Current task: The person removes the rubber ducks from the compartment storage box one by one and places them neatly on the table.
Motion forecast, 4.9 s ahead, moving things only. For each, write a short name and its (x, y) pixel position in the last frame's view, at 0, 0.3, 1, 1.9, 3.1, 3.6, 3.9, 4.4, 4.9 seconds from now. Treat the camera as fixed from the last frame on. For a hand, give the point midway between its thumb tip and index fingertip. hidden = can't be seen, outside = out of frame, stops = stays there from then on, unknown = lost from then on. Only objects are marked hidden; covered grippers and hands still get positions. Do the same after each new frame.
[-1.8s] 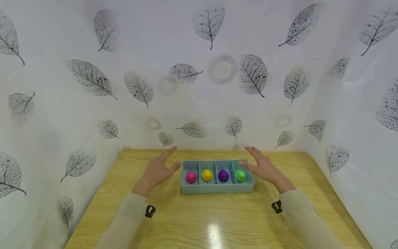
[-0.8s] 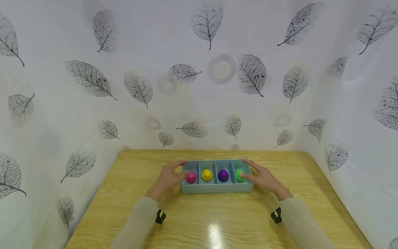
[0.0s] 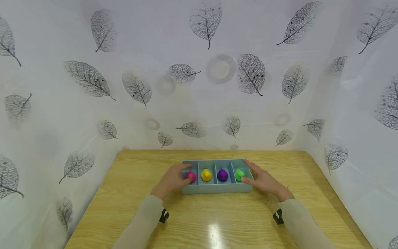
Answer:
pink rubber duck: (190, 177) (190, 177) (191, 177) (191, 176) (184, 165) (180, 164) (175, 163) (168, 166) (165, 167)
left hand: (192, 174) (192, 175) (192, 177) (192, 178) (186, 165) (181, 164) (177, 164) (169, 166) (166, 167)

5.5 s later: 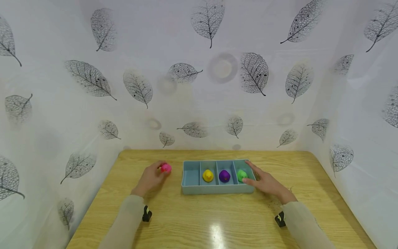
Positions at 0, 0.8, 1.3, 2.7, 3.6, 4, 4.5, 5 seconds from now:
left hand: (168, 168) (169, 170) (168, 172) (180, 162) (197, 165) (201, 167) (204, 169) (207, 172)

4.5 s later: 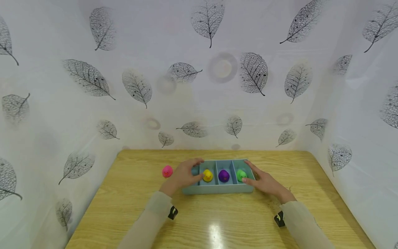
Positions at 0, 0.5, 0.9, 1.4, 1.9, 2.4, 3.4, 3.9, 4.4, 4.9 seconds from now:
left hand: (204, 169) (206, 172) (208, 174) (209, 175) (210, 176) (211, 177) (211, 178) (212, 178) (212, 176) (211, 171)

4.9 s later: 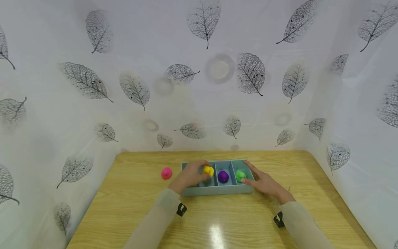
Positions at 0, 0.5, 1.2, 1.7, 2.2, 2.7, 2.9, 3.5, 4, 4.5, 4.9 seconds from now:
yellow rubber duck: (208, 171) (202, 164) (188, 160) (177, 160) (168, 161) (160, 162) (158, 163) (155, 167) (154, 169) stops
left hand: (211, 172) (204, 166) (191, 161) (179, 160) (170, 160) (160, 162) (158, 163) (154, 166) (153, 168) stops

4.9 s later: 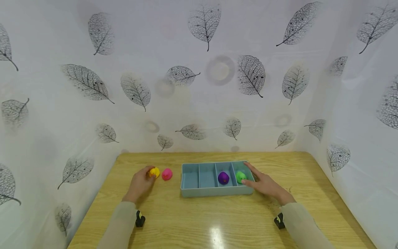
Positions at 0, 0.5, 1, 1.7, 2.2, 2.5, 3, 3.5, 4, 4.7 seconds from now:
left hand: (153, 172) (154, 172) (153, 173) (155, 168) (169, 161) (180, 160) (196, 162) (205, 163) (215, 167) (221, 170)

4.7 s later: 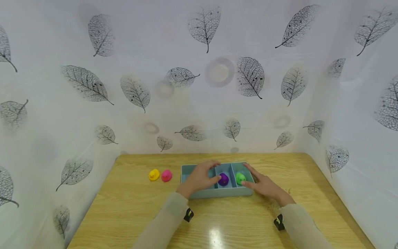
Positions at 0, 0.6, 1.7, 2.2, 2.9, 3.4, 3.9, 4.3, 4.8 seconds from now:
left hand: (221, 171) (224, 175) (227, 179) (226, 181) (226, 180) (227, 180) (228, 180) stops

